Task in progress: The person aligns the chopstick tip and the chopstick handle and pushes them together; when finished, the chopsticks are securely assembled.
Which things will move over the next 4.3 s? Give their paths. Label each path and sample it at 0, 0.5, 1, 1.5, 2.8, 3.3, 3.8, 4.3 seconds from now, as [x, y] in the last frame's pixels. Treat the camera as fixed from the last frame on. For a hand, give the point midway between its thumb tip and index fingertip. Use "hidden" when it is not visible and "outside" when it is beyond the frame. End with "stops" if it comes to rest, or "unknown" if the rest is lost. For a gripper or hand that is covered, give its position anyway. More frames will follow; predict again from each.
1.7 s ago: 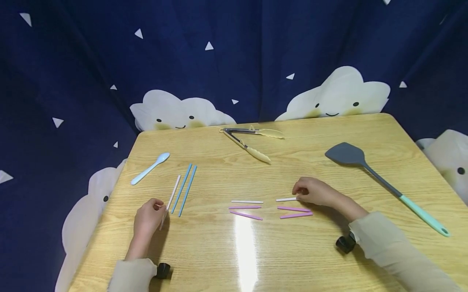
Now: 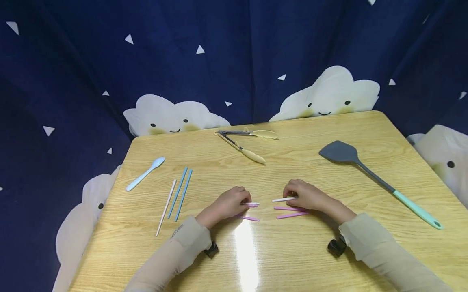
pale pink chopstick tip: [248, 204] [248, 204] [247, 193] [247, 176] [255, 165] stops
pale pink chopstick handle: [287, 199] [288, 199] [289, 189] [289, 173] [289, 161] stops
left hand: [252, 206] [251, 206] [249, 195] [248, 177] [253, 166] stops
right hand: [287, 201] [289, 200] [290, 190] [291, 175] [290, 163] stops

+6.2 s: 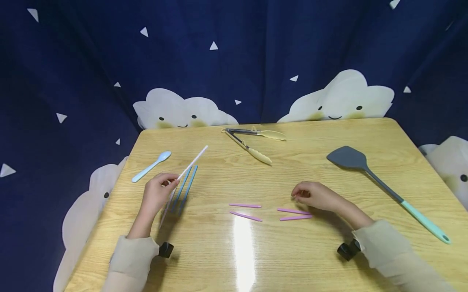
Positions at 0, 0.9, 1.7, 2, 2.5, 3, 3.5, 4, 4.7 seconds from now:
pale pink chopstick tip: [182, 174] [159, 205] [165, 196] [157, 215] stops
pale pink chopstick handle: [198, 156] [170, 185] stops
magenta chopstick tip: [245, 206] [245, 206] [245, 206] [245, 206] [249, 206] [251, 206] [251, 200] [252, 178] [259, 166]
magenta chopstick handle: [293, 211] [288, 210] [288, 209] [290, 209] [292, 207] [294, 194] [298, 179] [303, 167] [301, 166]
left hand: [181, 179] [161, 208] [170, 197] [207, 190] [249, 204] [251, 207] [252, 201] [254, 179] [258, 167]
right hand: [295, 197] [290, 209] [292, 209] [294, 210] [295, 208] [297, 195] [300, 180] [305, 169] [302, 168]

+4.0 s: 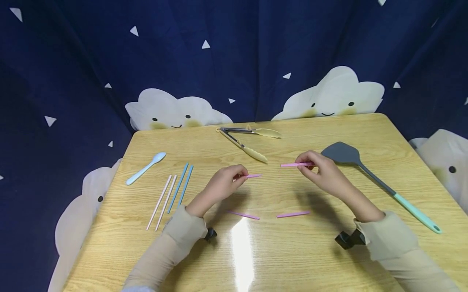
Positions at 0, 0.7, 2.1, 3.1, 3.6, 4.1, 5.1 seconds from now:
magenta chopstick tip: [248, 177] [254, 165] [263, 167] [263, 168] [264, 168] [265, 165] [224, 171]
magenta chopstick handle: [298, 165] [296, 164] [294, 167] [294, 167] [294, 166] [296, 163] [243, 155]
left hand: [249, 178] [254, 165] [261, 168] [261, 169] [261, 169] [263, 168] [219, 180]
right hand: [299, 166] [297, 165] [294, 169] [291, 170] [293, 169] [295, 165] [290, 193]

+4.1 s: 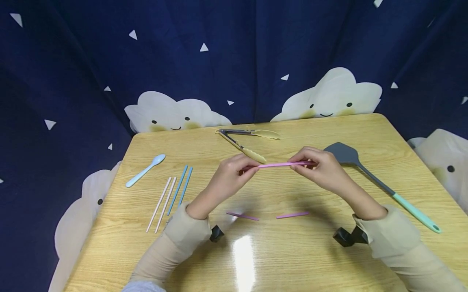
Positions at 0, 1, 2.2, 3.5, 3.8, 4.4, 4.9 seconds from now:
magenta chopstick tip: [263, 166] [221, 172] [189, 202] stops
magenta chopstick handle: [294, 164] [241, 156] [196, 181] stops
magenta chopstick tip: [243, 217] [243, 217] [243, 217] [244, 216] [247, 217] [248, 194] [253, 175]
magenta chopstick handle: [292, 215] [292, 215] [291, 205] [293, 183] [294, 180] [293, 174] [294, 171]
left hand: [261, 169] [218, 181] [190, 205] [249, 215] [248, 216] [248, 195] [253, 175]
right hand: [293, 166] [289, 193] [293, 207] [296, 185] [297, 182] [295, 176] [297, 173]

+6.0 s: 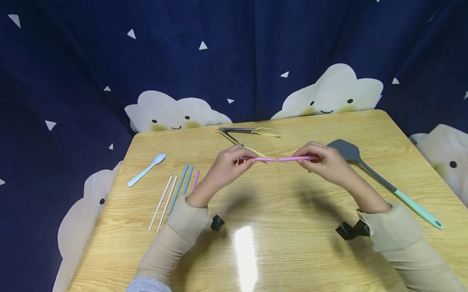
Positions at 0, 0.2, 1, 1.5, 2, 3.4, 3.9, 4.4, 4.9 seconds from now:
magenta chopstick tip: [261, 160] [261, 159] [262, 161] [263, 161] [264, 163] [263, 166] [263, 168] [260, 164] [253, 167]
magenta chopstick handle: [297, 158] [296, 159] [296, 160] [295, 160] [296, 160] [294, 164] [294, 166] [293, 163] [286, 161]
left hand: [258, 160] [259, 159] [261, 161] [262, 162] [264, 163] [260, 167] [261, 168] [258, 166] [247, 169]

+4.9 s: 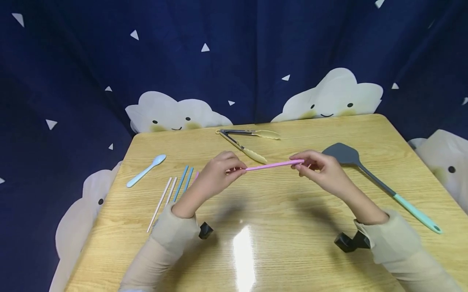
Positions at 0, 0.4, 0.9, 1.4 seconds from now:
magenta chopstick tip: [253, 169] [228, 166] [205, 179] [200, 190]
magenta chopstick handle: [287, 163] [249, 151] [214, 161] [204, 173]
left hand: [247, 171] [222, 173] [204, 186] [199, 194]
right hand: [296, 163] [298, 170] [295, 184] [295, 183]

